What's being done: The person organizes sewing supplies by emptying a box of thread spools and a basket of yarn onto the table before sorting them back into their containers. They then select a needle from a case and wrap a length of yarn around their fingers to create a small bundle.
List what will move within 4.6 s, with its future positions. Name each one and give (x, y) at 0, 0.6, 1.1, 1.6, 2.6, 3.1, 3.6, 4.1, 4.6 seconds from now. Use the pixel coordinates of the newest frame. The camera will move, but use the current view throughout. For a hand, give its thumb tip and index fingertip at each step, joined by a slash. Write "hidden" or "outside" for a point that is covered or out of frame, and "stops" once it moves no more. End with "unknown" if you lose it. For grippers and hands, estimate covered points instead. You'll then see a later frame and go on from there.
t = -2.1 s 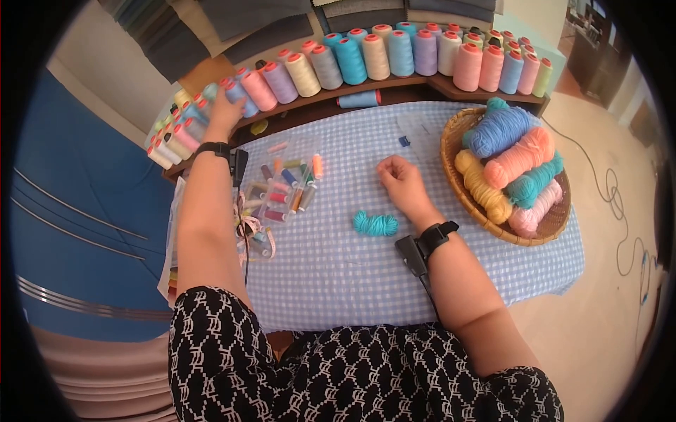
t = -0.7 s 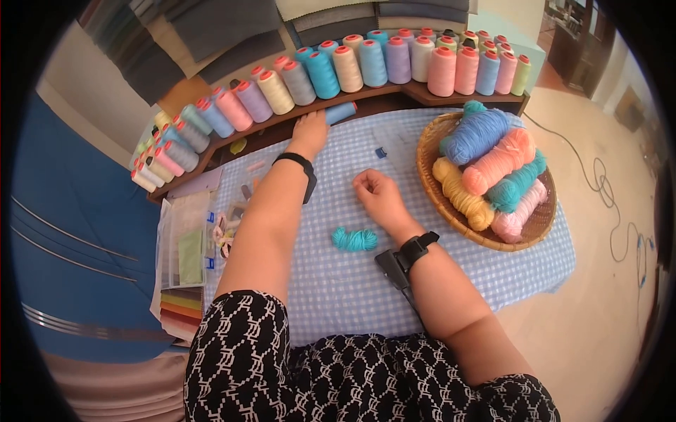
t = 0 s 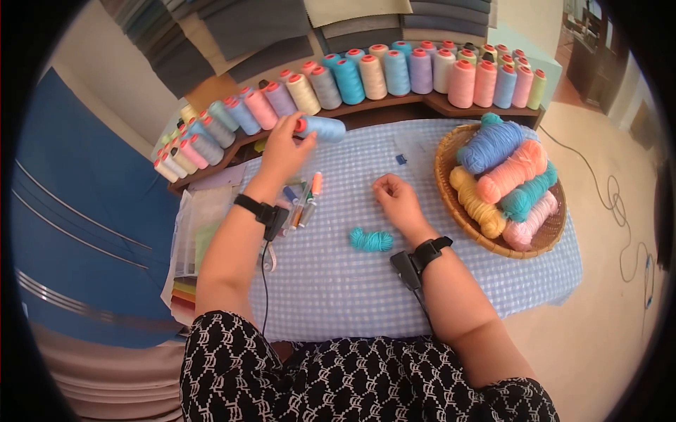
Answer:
light blue thread cone: (321, 129) (214, 147) (229, 127) stops
round yellow needle case: (260, 146) (260, 146) (260, 146) (260, 146) (267, 147) (267, 148) (277, 176) (339, 207) (346, 209)
left hand: (314, 134)/(305, 114) (220, 126)/(211, 117) (230, 126)/(216, 114) (254, 142)/(245, 134) (273, 143)/(264, 142) (269, 150)/(261, 147) (284, 189)/(270, 155) (343, 224)/(325, 182) (348, 229)/(332, 190)
right hand: (375, 187)/(375, 190) (374, 187)/(374, 190) (374, 186)/(375, 190) (374, 187)/(375, 190) (375, 187)/(374, 189) (376, 188)/(374, 189) (374, 185)/(373, 187) (357, 206)/(357, 216) (360, 204)/(359, 212)

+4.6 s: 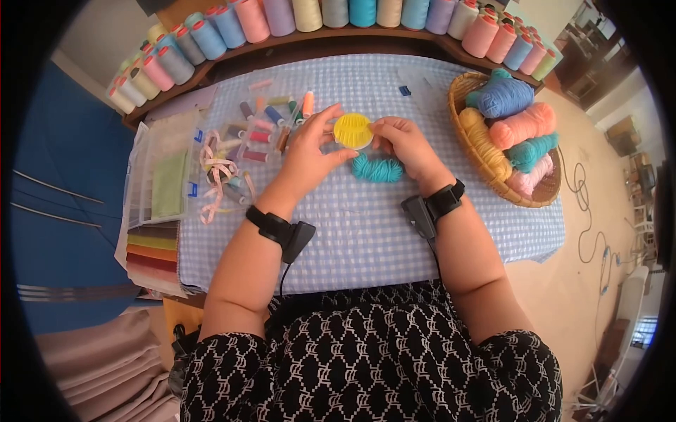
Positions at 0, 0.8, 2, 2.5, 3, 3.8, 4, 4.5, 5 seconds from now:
left hand: (354, 154)/(339, 107) (340, 142)/(346, 127) (341, 149)/(346, 122) (348, 155)/(349, 117) (353, 157)/(349, 114) (348, 148)/(339, 111) (348, 149)/(340, 112) (344, 141)/(344, 122) (334, 133)/(336, 122)
right hand: (372, 127)/(369, 135) (370, 126)/(369, 143) (368, 125)/(364, 133) (368, 122)/(362, 131) (370, 122)/(364, 127) (370, 121)/(366, 121) (372, 120)/(367, 117) (369, 126)/(360, 122) (374, 120)/(368, 117)

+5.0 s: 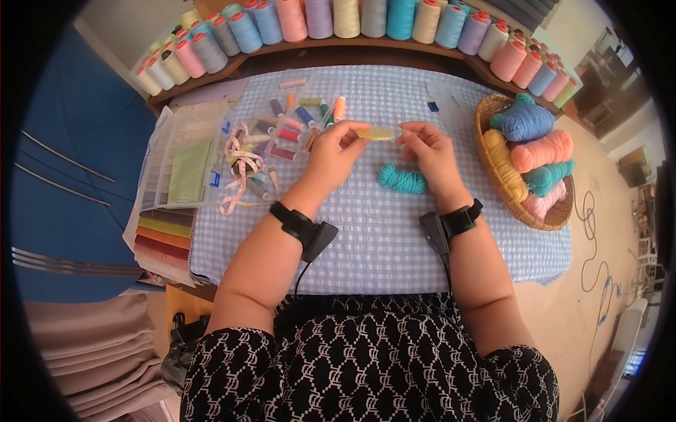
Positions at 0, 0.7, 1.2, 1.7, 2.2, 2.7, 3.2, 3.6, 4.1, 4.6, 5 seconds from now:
sewing needle: (373, 219) (372, 220) (374, 198) (375, 175) (377, 151) (384, 154) (380, 158) (381, 157) (383, 157) (380, 151) (380, 149)
right hand: (405, 132)/(399, 128) (378, 225)/(376, 215) (383, 219)/(383, 218) (378, 210)/(379, 207) (387, 154)/(386, 152) (390, 150)/(391, 149) (386, 154)/(387, 153) (384, 150)/(386, 151) (388, 151)/(388, 148) (382, 155)/(395, 151) (383, 153)/(396, 150)

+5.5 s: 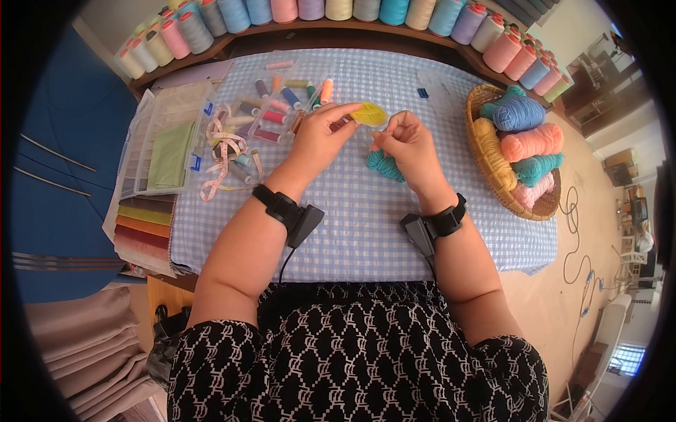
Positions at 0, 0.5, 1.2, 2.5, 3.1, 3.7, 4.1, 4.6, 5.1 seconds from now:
round yellow needle case: (369, 114) (369, 115) hidden (370, 116) (346, 78) (252, 46) stops
right hand: (377, 135)/(388, 131) (376, 133)/(388, 131) (379, 131)/(389, 128) (394, 116)/(395, 120) (404, 109)/(403, 112) stops

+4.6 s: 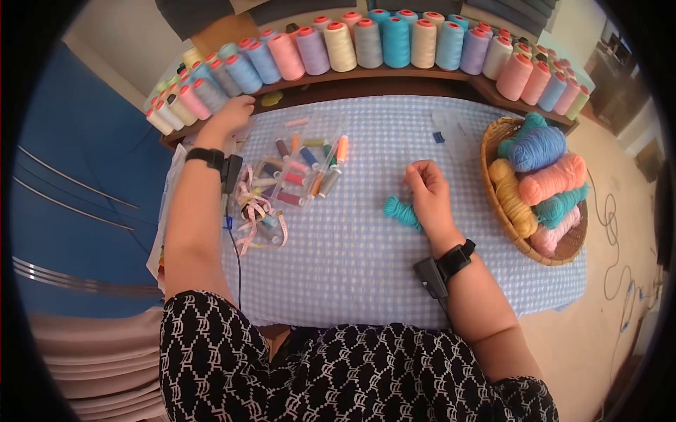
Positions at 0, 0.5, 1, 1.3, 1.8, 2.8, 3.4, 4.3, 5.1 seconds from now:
clear plastic box: (311, 164) (314, 162) (357, 158) (373, 159) (367, 162) stops
pink measuring tape: (255, 209) (255, 209) (255, 209) (255, 209) (254, 208) (280, 192) (338, 229) (334, 229) (382, 206)
left hand: (253, 108)/(253, 103) (279, 153)/(272, 152) (348, 174)/(343, 160) (364, 189)/(365, 168) (267, 204)/(253, 184) (278, 181)/(284, 171) (243, 201)/(243, 188) (226, 198)/(225, 188) (363, 182)/(364, 170)
right hand: (407, 168)/(407, 173) (410, 167)/(409, 170) (421, 163)/(423, 161) (424, 172)/(430, 159) (423, 180)/(423, 158) (427, 170)/(432, 153) (397, 190)/(399, 180) (397, 202)/(399, 191) (390, 200)/(381, 192)

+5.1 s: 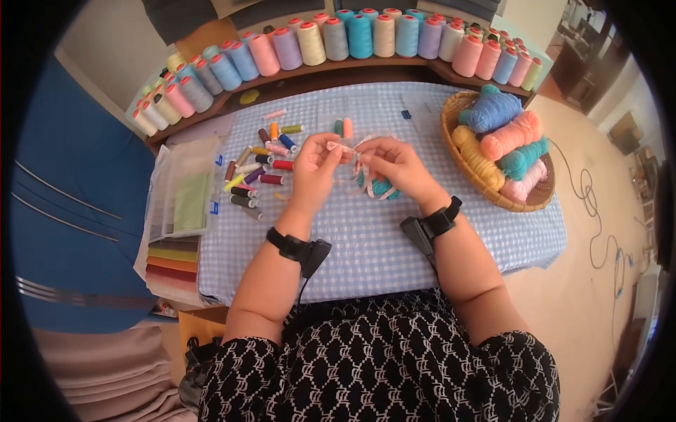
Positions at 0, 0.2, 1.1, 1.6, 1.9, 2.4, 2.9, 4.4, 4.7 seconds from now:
left hand: (339, 147)/(338, 138) (334, 148)/(335, 138) (336, 151)/(336, 138) (363, 168)/(365, 154) (357, 162)/(363, 151) (356, 162)/(361, 152) (355, 162)/(359, 153) (356, 165)/(354, 153) (356, 165)/(354, 155)
right hand: (364, 159)/(355, 156) (362, 165)/(351, 157) (361, 162)/(359, 148) (364, 160)/(361, 142) (363, 157)/(357, 145) (362, 155)/(354, 145) (360, 152)/(354, 153) (361, 156)/(358, 158) (359, 160)/(357, 161)

